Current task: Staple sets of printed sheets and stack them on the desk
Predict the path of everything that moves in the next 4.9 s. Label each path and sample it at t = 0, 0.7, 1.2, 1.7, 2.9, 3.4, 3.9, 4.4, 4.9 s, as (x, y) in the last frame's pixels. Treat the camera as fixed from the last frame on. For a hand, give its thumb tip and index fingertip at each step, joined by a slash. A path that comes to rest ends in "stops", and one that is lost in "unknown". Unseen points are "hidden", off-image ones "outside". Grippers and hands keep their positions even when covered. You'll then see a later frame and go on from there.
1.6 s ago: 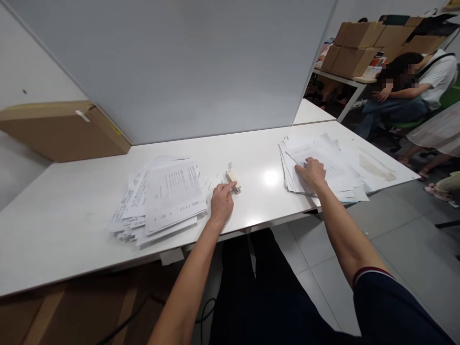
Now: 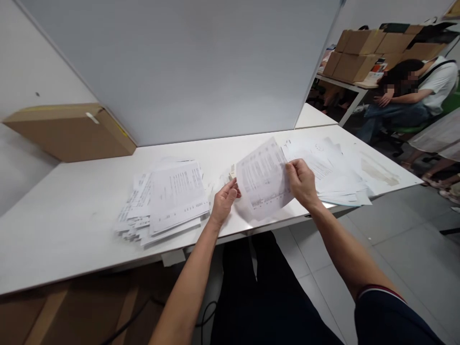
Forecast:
printed sheet with table: (263, 179) (252, 190) (246, 186) (247, 186) (247, 186) (248, 186) (247, 186) (246, 186) (239, 187)
printed sheet set with table: hidden (315, 164) (315, 164) (315, 164) (316, 165) (314, 166) (315, 165) (294, 148) (273, 177)
left hand: (236, 189)/(239, 181) (236, 187)/(237, 190) (236, 187)/(236, 184) stops
right hand: (289, 165)/(288, 171) (267, 183)/(277, 194) (294, 166)/(300, 161) (286, 162)/(295, 158) (293, 160)/(291, 163) (283, 160)/(287, 159) (295, 157)/(291, 160) (325, 132)/(320, 142) (296, 140)/(295, 148)

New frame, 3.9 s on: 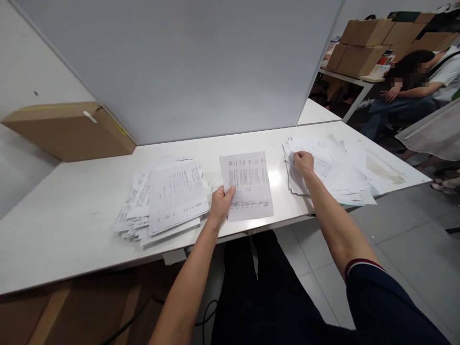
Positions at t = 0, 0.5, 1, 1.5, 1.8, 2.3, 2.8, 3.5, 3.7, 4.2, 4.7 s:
printed sheet set with table: (318, 163) (296, 146) (273, 177) (250, 187) (248, 186) (250, 172) (246, 174) (259, 177) (255, 190) (263, 187) (276, 215)
left hand: (236, 187)/(237, 184) (235, 187)/(237, 184) (233, 186)/(236, 183) (228, 183)/(237, 184) (233, 185)/(237, 182) (226, 186)/(229, 184) (225, 187)/(228, 186) (226, 191)/(218, 176) (238, 194)/(236, 182) (231, 190)/(234, 186) (227, 194)/(235, 180)
right hand: (296, 155)/(292, 158) (328, 129)/(323, 140) (297, 137)/(296, 146) (265, 151)/(263, 155) (265, 157)/(265, 157) (266, 173)/(262, 166) (261, 177)/(258, 170) (279, 171)/(278, 174) (278, 184)/(273, 187) (276, 181)/(276, 183) (279, 201)/(278, 203)

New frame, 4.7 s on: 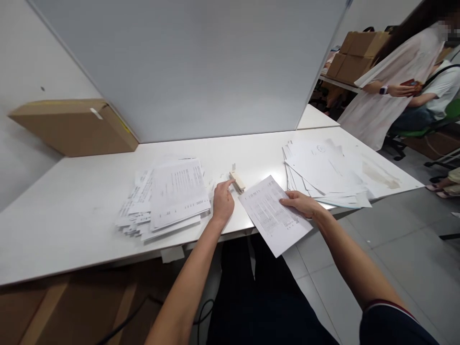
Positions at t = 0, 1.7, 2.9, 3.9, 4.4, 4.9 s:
printed sheet set with table: (275, 215) (179, 192) stops
printed title sheet: (325, 169) (325, 169) (266, 168) (250, 191) hidden hidden
printed text sheet set: hidden hidden hidden (287, 171) (245, 193) (255, 170)
left hand: (227, 194)/(235, 180) (232, 193)/(239, 184) (237, 188)/(237, 177) (228, 182)/(232, 185) stops
right hand: (278, 201)/(277, 204) (219, 174)/(220, 171) (290, 163)/(289, 167) (302, 164)/(301, 174) (262, 179)/(264, 185) (270, 174)/(267, 170)

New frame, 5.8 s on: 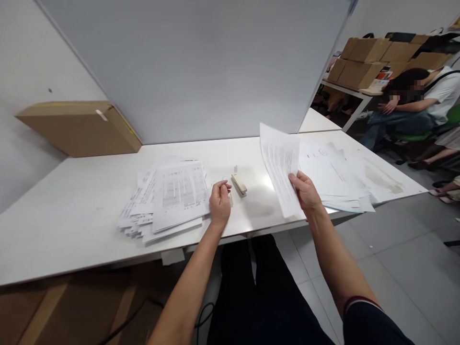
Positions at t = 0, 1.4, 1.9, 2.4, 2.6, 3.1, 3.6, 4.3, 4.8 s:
printed text sheet set: (281, 169) (275, 211) (210, 187) (175, 191) stops
left hand: (223, 186)/(228, 182) (229, 197)/(242, 187) unknown
right hand: (287, 177)/(283, 174) (284, 201)/(282, 203) (228, 177)/(230, 180) (210, 177)/(213, 173) (255, 169)/(255, 167) (300, 177)/(308, 178) (301, 176)/(311, 173) (302, 166)/(302, 160) (300, 167)/(296, 160)

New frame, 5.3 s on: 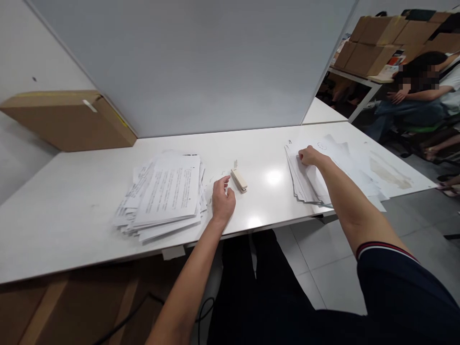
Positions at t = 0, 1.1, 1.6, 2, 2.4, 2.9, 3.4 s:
sheet set with QR code: (318, 171) (328, 170) (302, 159) (244, 183) (246, 186) (224, 176) (242, 182)
white paper sheet: hidden hidden hidden hidden hidden (280, 153) (259, 154)
left hand: (228, 190)/(230, 177) (229, 189)/(231, 177) (238, 185)/(237, 178) unknown
right hand: (304, 164)/(300, 161) (317, 166)/(327, 159) (310, 150)/(307, 139) (251, 170)/(247, 154) (254, 174)/(249, 158) (288, 148)/(286, 151) (261, 160)/(253, 166)

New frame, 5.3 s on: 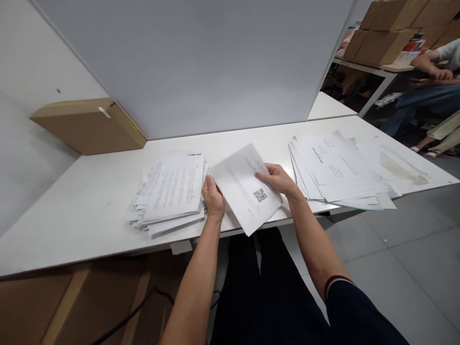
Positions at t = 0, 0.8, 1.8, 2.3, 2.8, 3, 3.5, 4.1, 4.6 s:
sheet set with QR code: (245, 188) (279, 205) (279, 204) (216, 191) (172, 190) stops
printed cover sheet with round logo: (332, 163) (332, 163) (332, 163) (332, 163) (332, 163) (332, 163) (332, 163) (331, 153) (331, 157)
left hand: (207, 175)/(218, 172) (232, 187)/(241, 175) (231, 189)/(243, 180) unknown
right hand: (256, 174)/(253, 171) (284, 192)/(281, 192) (283, 191)/(281, 192) (230, 173)/(227, 173) (221, 169)/(223, 165) (282, 160)/(283, 157) (309, 165)/(317, 168) (325, 162)/(322, 156) (307, 164)/(315, 162)

